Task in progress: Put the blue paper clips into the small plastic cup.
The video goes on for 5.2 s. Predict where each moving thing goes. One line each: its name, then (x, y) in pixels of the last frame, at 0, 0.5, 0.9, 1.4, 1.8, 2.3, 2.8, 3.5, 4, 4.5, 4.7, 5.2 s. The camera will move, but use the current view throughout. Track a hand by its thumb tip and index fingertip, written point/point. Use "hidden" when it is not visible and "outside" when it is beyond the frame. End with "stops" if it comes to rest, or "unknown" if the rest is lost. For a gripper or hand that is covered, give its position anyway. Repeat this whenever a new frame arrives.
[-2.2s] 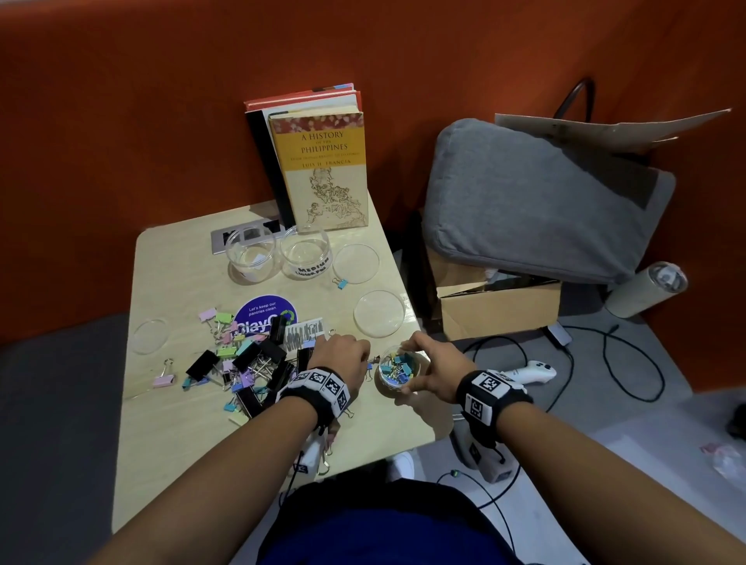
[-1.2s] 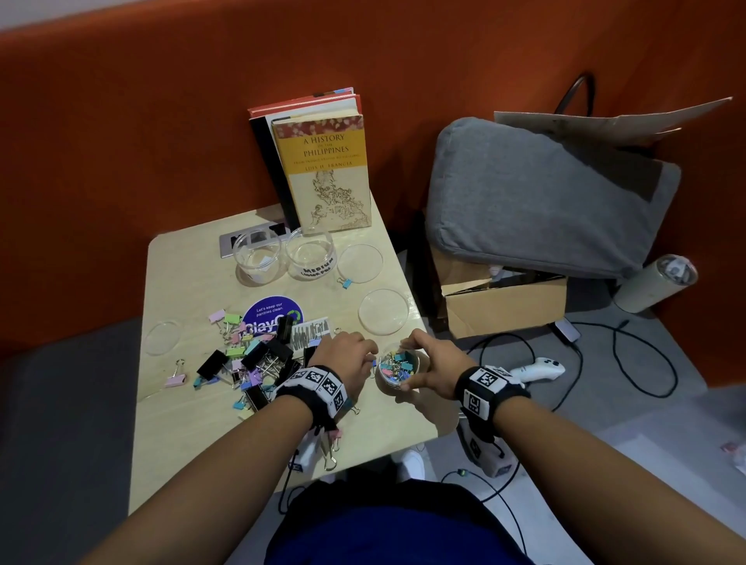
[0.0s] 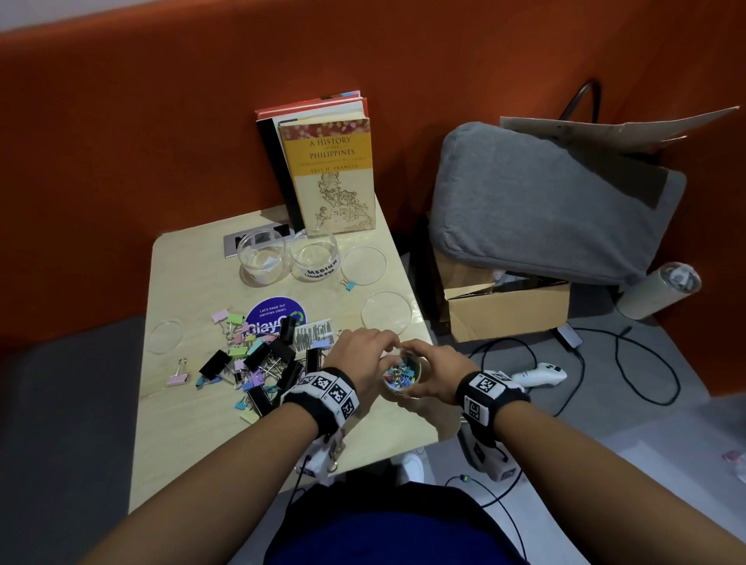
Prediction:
small clear plastic cup: (402, 372) (396, 373) (396, 379) (398, 383) (397, 384) (400, 384) (397, 384) (396, 384) (397, 383) (400, 386) (398, 385) (392, 384)
small light blue binder clip: hidden hidden (353, 407) (355, 400) (367, 371) (389, 380) hidden hidden hidden hidden hidden hidden
small pink binder clip: hidden hidden hidden hidden hidden hidden hidden (351, 420) (356, 423) (386, 378) (405, 384) (398, 382)
left hand: (398, 351)/(396, 340) (333, 365)/(333, 361) (347, 410)/(353, 403) (358, 402)/(355, 386) (368, 374)/(369, 362) (393, 383)/(390, 365) (355, 384)/(359, 379) (354, 416)/(353, 406) (352, 412)/(353, 408) (389, 382)/(382, 369) (377, 381)/(374, 363) (299, 380)/(300, 369)
right hand: (404, 394)/(401, 348) (399, 397)/(397, 350) (401, 403)/(396, 353) (400, 409)/(398, 359) (399, 410)/(395, 361) (399, 409)/(397, 360) (397, 410)/(396, 360) (400, 410)/(399, 360) (400, 408)/(398, 360) (394, 410)/(400, 361) (396, 409)/(400, 359) (392, 405)/(395, 355)

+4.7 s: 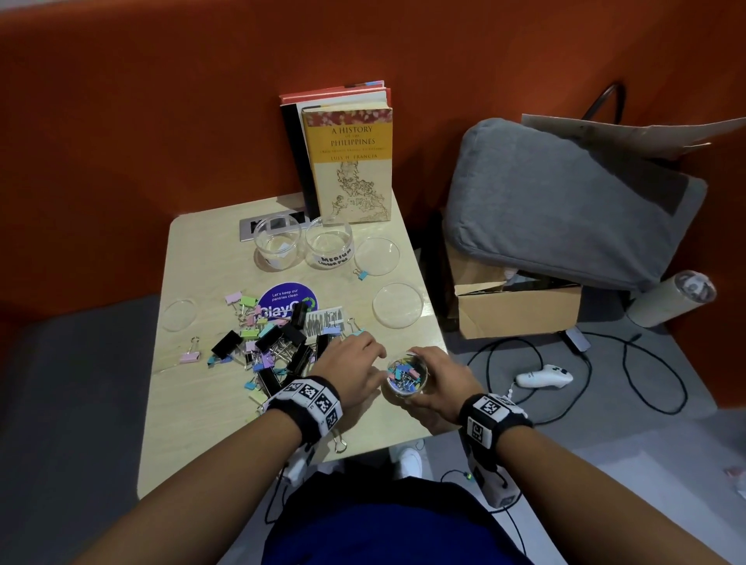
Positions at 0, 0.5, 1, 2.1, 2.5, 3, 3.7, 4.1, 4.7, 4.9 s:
left hand: (387, 369)/(384, 352) (309, 364)/(310, 353) (329, 367)/(326, 364) (369, 355)/(363, 351) (391, 352)/(389, 347) (335, 342)/(336, 330) (347, 343)/(336, 339) (389, 354)/(384, 350) (341, 343)/(342, 344) (347, 350)/(347, 346)

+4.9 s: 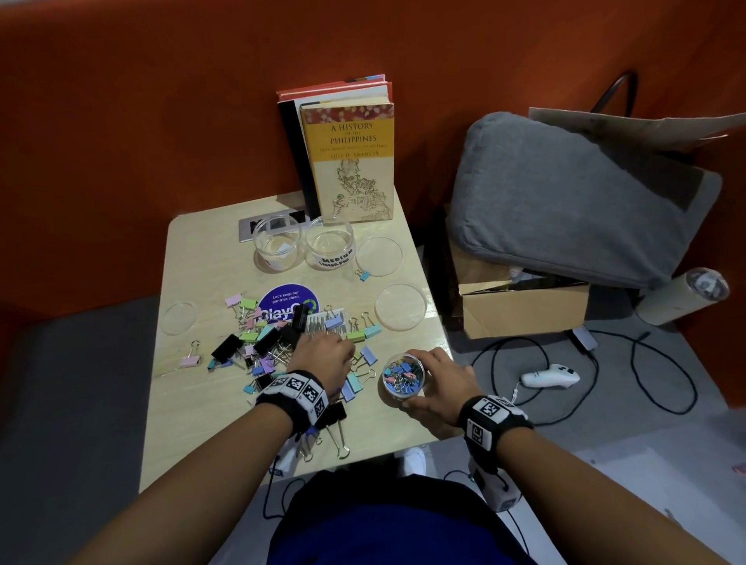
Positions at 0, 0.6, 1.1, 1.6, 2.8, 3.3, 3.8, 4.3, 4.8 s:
small clear plastic cup: (403, 377) (403, 377) (403, 377) (406, 377) (375, 395) (369, 403) stops
small yellow binder clip: hidden hidden hidden hidden (266, 440) (266, 440) (263, 424) hidden hidden
left hand: (349, 353)/(349, 349) (344, 363)/(350, 348) (375, 349)/(381, 341) (396, 370)/(402, 352) (273, 391)/(289, 367) (262, 406)/(267, 396) (263, 431)/(263, 416) (259, 418)/(254, 417) (346, 392)/(346, 384)
right hand: (403, 400)/(408, 351) (403, 400)/(408, 351) (401, 399)/(408, 350) (401, 398)/(407, 350) (361, 422)/(384, 375) (348, 422)/(383, 382) (354, 425)/(386, 383) (351, 426)/(385, 385) (346, 434)/(378, 388)

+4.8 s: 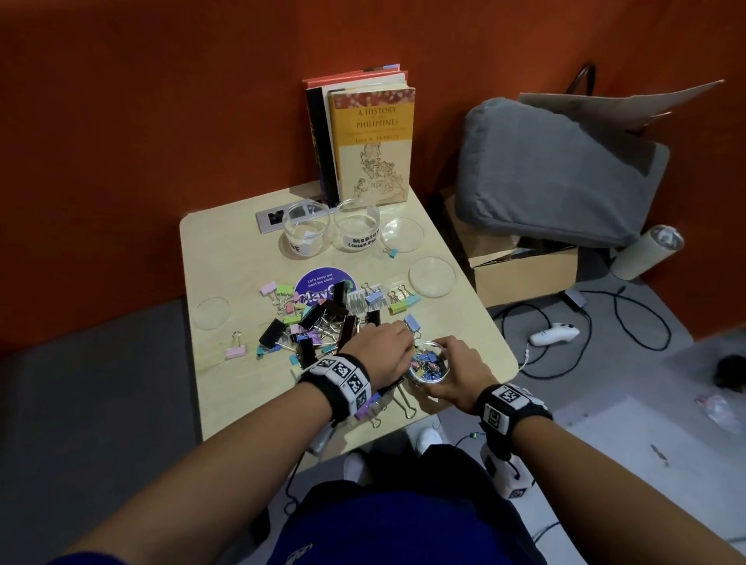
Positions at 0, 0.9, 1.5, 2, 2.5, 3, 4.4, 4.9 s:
small clear plastic cup: (428, 363) (427, 363) (427, 363) (426, 362) (428, 363) (447, 349) (433, 338) (433, 338)
left hand: (414, 349)/(408, 345) (345, 381)/(343, 381) (347, 372)/(347, 366) (382, 349)/(381, 346) (426, 343)/(425, 332) (375, 342)/(375, 341) (302, 361)/(302, 354) (342, 364)/(335, 359)
right hand: (417, 389)/(432, 348) (416, 387)/(436, 348) (416, 388)/(435, 348) (418, 388)/(435, 347) (420, 387)/(434, 347) (442, 374)/(445, 331) (436, 362)/(425, 318) (436, 362)/(424, 318)

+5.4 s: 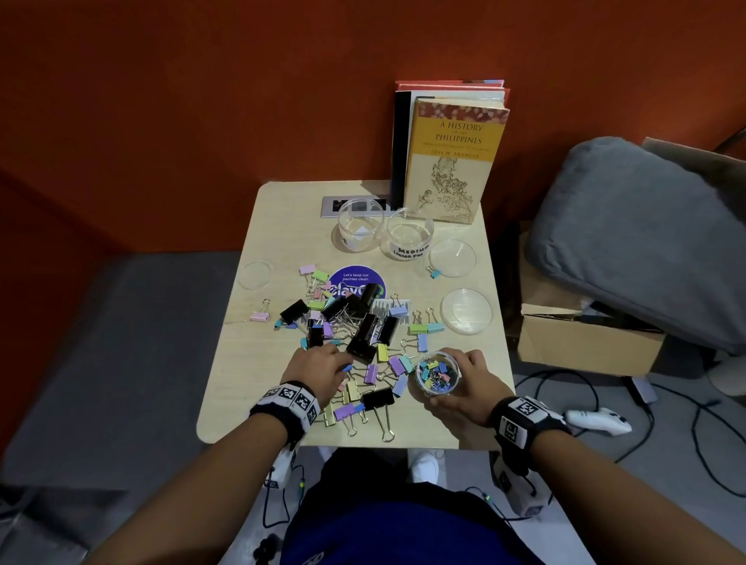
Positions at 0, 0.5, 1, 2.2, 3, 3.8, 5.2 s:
small blue binder clip: (346, 368) (387, 367) (434, 366) hidden hidden hidden hidden
left hand: (347, 366)/(352, 356) (359, 360)/(351, 359) (430, 367)/(426, 358) (334, 301)/(341, 290) (288, 320)/(288, 306) (308, 304)/(317, 300) (322, 298)/(328, 292)

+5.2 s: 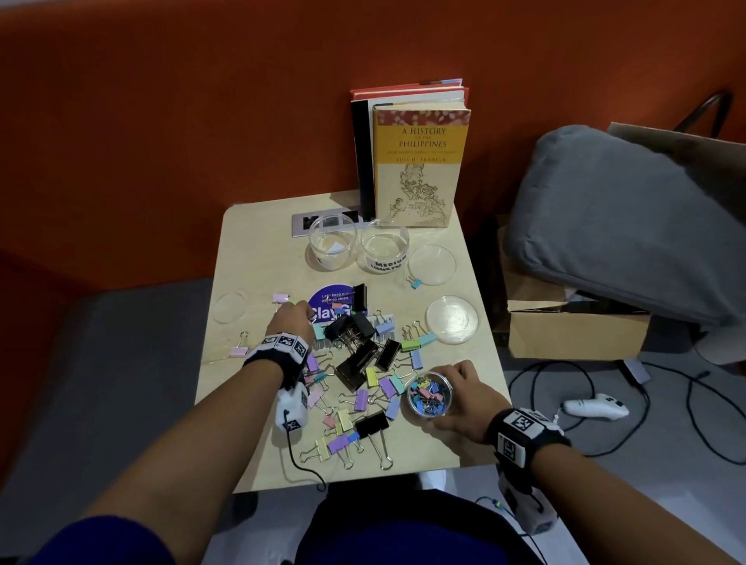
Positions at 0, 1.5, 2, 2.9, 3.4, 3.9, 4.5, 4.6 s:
left hand: (302, 325)/(308, 317) (304, 322)/(304, 319) (405, 345)/(410, 341) (341, 310)/(339, 315) (304, 323)/(309, 306) (306, 320)/(302, 310) (414, 362)/(417, 365) (425, 377)/(427, 377)

